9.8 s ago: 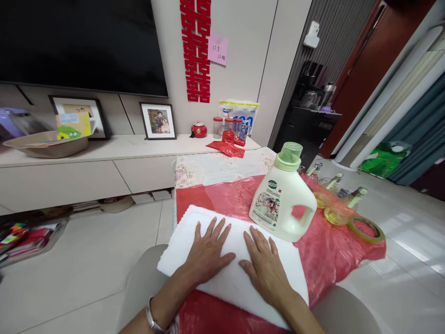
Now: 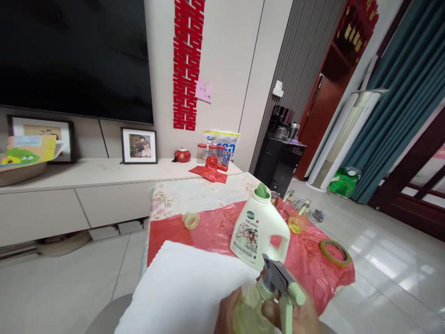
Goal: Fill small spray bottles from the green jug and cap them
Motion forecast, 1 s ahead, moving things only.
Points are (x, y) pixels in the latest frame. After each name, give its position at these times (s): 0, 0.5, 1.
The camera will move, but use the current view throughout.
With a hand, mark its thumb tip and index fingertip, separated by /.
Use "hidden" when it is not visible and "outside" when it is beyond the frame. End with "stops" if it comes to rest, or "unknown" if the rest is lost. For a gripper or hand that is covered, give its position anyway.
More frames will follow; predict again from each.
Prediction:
clear yellow spray bottle: (251, 314) (248, 318) (239, 321)
grey and green trigger spray head: (280, 281) (273, 270) (259, 257)
right hand: (261, 307)/(262, 276) (266, 287)/(256, 245) (256, 280)/(248, 240)

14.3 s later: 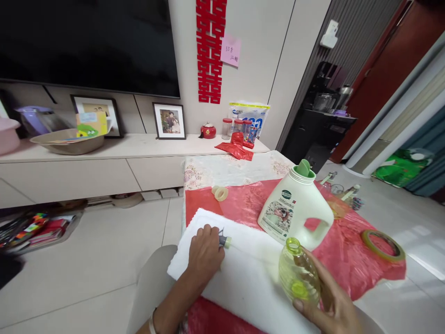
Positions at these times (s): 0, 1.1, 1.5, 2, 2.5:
clear yellow spray bottle: (299, 275) (291, 269) (273, 265) (264, 259) (243, 228)
grey and green trigger spray head: (221, 241) (218, 221) (241, 234) (240, 228) (237, 192)
left hand: (215, 246)/(219, 240) (213, 225)/(219, 206) (234, 238)/(244, 217) (232, 228)/(247, 209) (229, 202)/(241, 186)
right hand: (298, 291)/(305, 251) (299, 285)/(296, 248) (276, 283)/(278, 242) (264, 276)/(269, 239) (245, 226)/(251, 216)

